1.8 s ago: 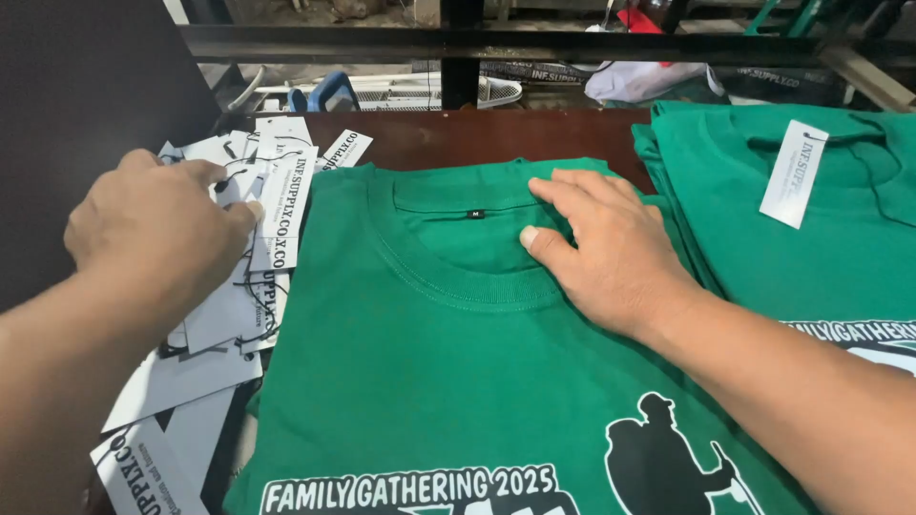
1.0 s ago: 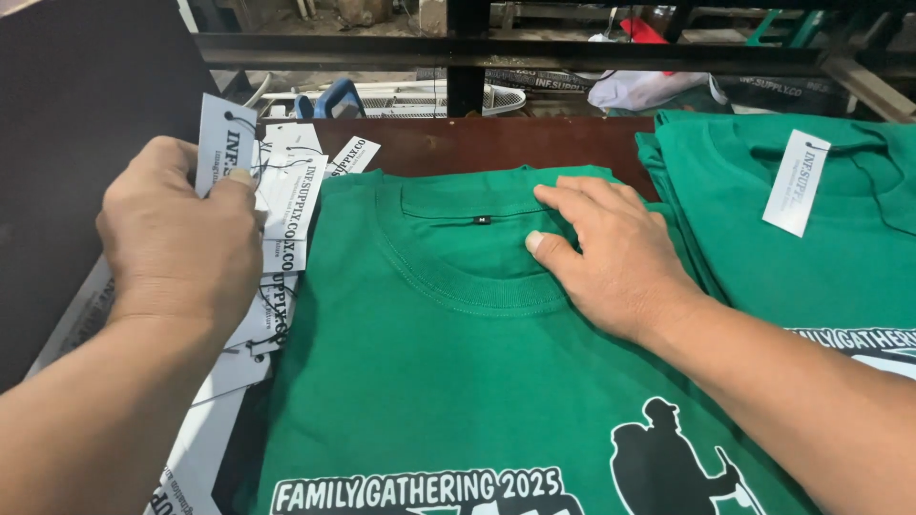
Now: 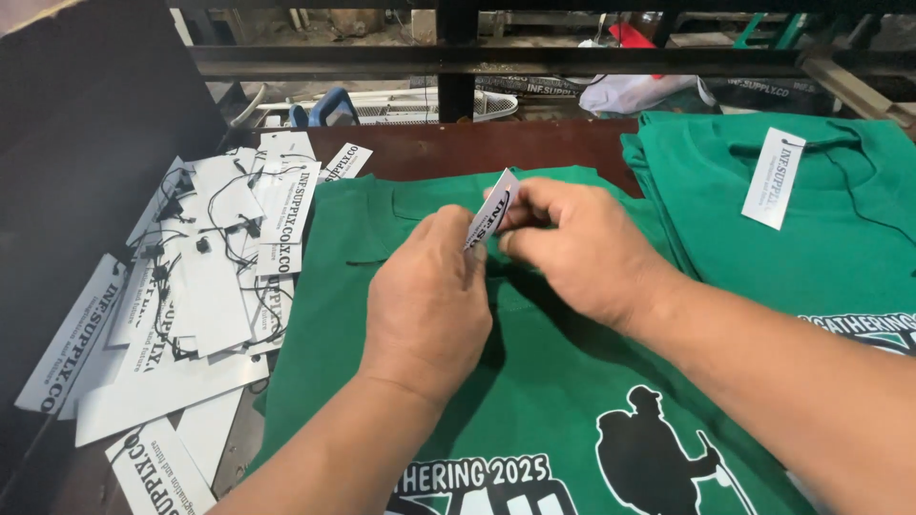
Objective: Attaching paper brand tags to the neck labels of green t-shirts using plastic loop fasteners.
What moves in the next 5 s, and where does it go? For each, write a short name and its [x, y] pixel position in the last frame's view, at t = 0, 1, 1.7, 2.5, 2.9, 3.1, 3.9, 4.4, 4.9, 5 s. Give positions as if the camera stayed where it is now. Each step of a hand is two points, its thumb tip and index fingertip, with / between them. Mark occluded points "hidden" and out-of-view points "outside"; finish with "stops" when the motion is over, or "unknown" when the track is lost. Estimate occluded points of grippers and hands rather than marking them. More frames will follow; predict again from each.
white paper brand tag with black loop string: [490, 215] [483, 214] [482, 236] [489, 253] [465, 213] [446, 204] [411, 244] [358, 235] [381, 233] [403, 236]
left hand: [470, 252]/[463, 257] [473, 242]/[468, 246] [447, 237]/[463, 240] [472, 260]/[475, 224] [455, 239]/[437, 254] [436, 238]/[420, 243] [486, 274]/[493, 210] [480, 253]/[407, 201] [390, 248]/[366, 200] [372, 247]/[374, 193]
right hand: [512, 244]/[490, 231] [524, 212]/[523, 219] [529, 211]/[536, 183] [498, 230]/[532, 263] [505, 245]/[512, 263] [507, 234]/[514, 241] [499, 251]/[500, 271] [506, 246]/[494, 247] [535, 230]/[527, 220] [533, 233]/[520, 226]

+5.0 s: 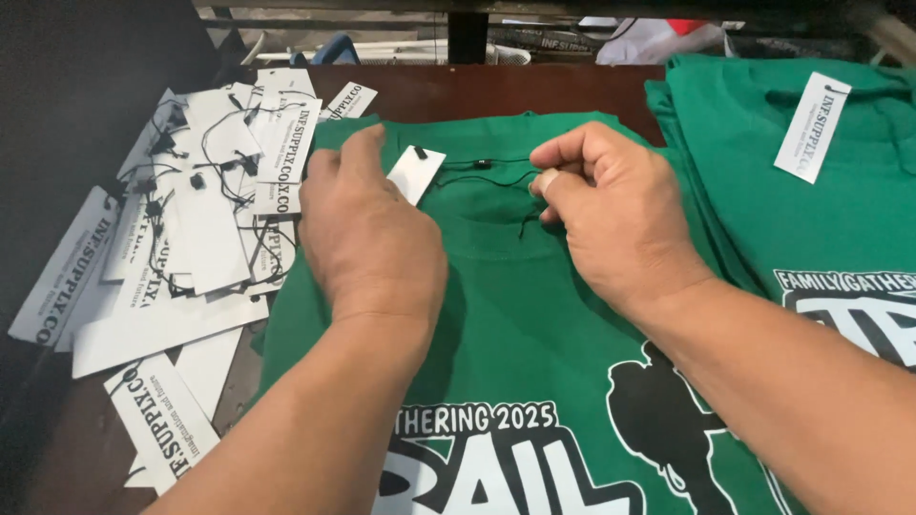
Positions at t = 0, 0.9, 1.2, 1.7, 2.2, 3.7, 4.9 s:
white paper brand tag with black loop string: [408, 183] [360, 142] [378, 145] [391, 154] [383, 199] [343, 202] [342, 204]
left hand: [375, 194]/[379, 137] [342, 171]/[338, 127] [347, 175]/[359, 143] [364, 212]/[384, 130] [507, 204]/[529, 171] [487, 206]/[502, 191] [489, 215]/[502, 217]
right hand: [547, 183]/[533, 175] [550, 183]/[533, 174] [549, 182]/[535, 172] [542, 181]/[530, 175] [546, 200]/[524, 186] [526, 204]/[523, 189] [522, 201]/[530, 187]

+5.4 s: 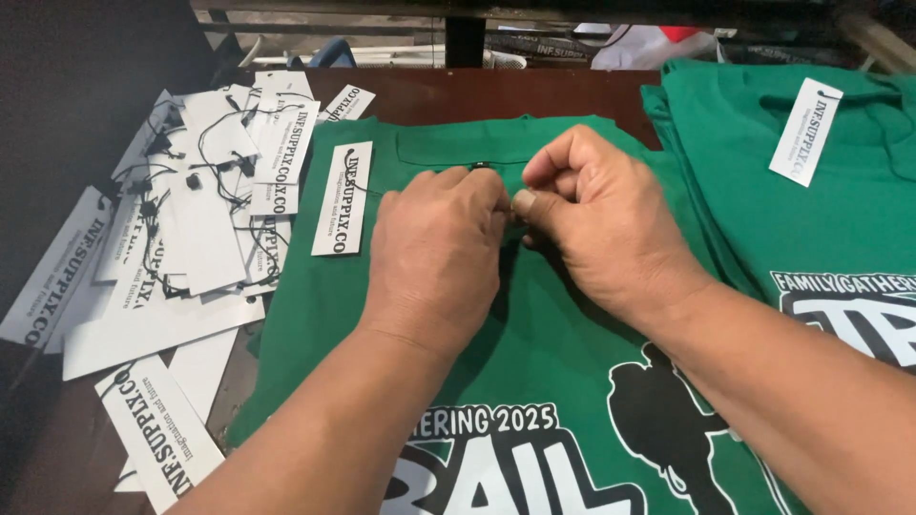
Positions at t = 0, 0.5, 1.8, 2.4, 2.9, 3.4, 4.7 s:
white paper brand tag with black loop string: [342, 199] [340, 197] [300, 229] [304, 205] stops
left hand: [486, 210]/[487, 229] [479, 213]/[483, 228] [384, 110]/[393, 121] [441, 166]/[438, 177] [446, 166]/[445, 178] stops
right hand: [516, 197]/[532, 186] [518, 199]/[522, 192] [481, 233]/[495, 176] [481, 228]/[489, 173] [488, 232]/[489, 179] [495, 171]/[494, 170] [491, 166]/[501, 171]

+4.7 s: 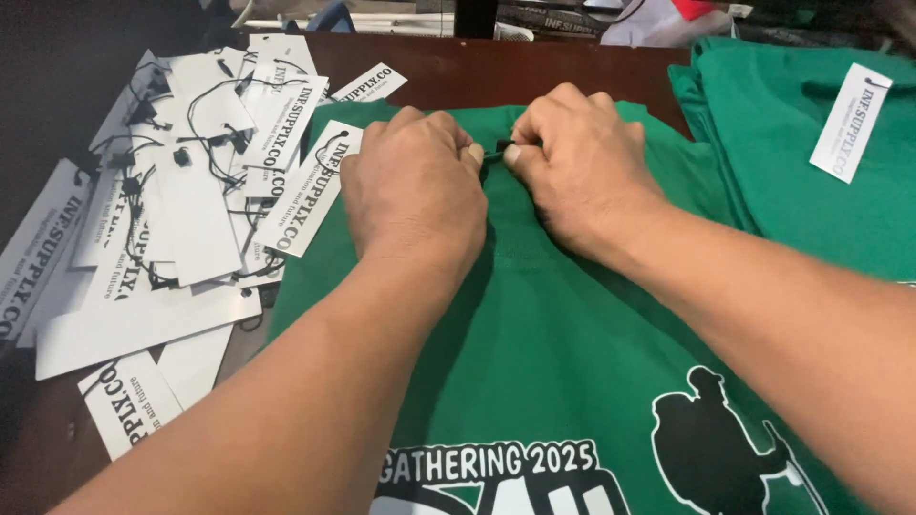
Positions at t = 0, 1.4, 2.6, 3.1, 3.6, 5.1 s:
left hand: [469, 148]/[465, 163] [473, 145]/[472, 161] [484, 147]/[485, 162] [486, 148]/[485, 162] [473, 141]/[470, 156] [485, 142]/[483, 152]

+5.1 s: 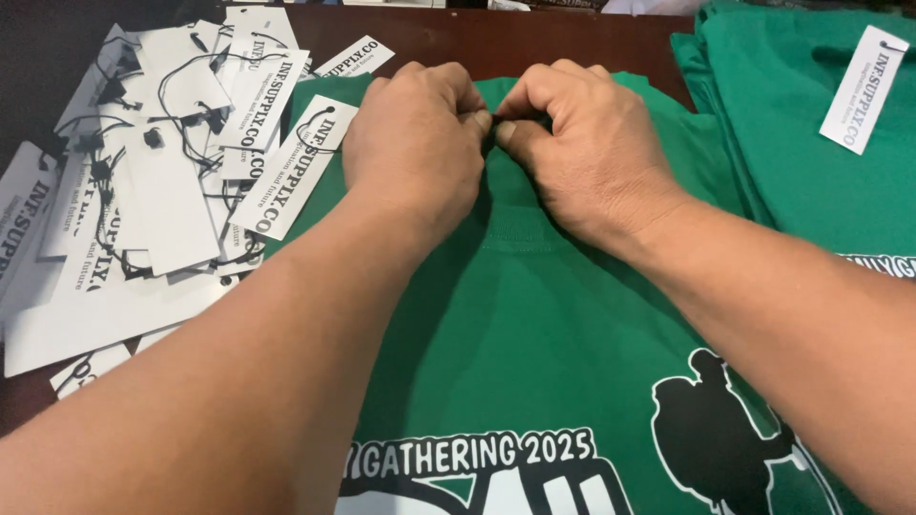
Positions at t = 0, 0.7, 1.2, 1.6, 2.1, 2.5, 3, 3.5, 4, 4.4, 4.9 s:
right hand: [504, 131]/[503, 133] [507, 130]/[512, 131] [507, 130]/[512, 131] [511, 123]/[516, 125] [500, 133]/[486, 112] [502, 133]/[502, 132] [501, 131]/[503, 134] [512, 130]/[522, 132] stops

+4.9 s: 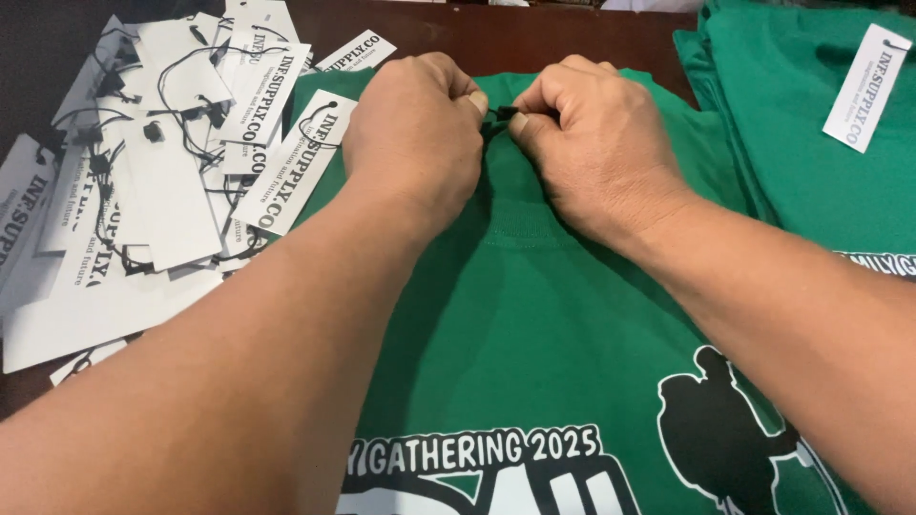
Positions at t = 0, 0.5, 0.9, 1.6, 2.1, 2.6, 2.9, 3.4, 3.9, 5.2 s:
left hand: [469, 100]/[475, 120] [488, 114]/[479, 130] [474, 112]/[473, 127] [475, 93]/[462, 122] [467, 97]/[465, 115] [466, 102]/[461, 115] [473, 106]/[472, 129] [473, 105]/[473, 122] [485, 105]/[479, 131] [475, 103]/[478, 126]

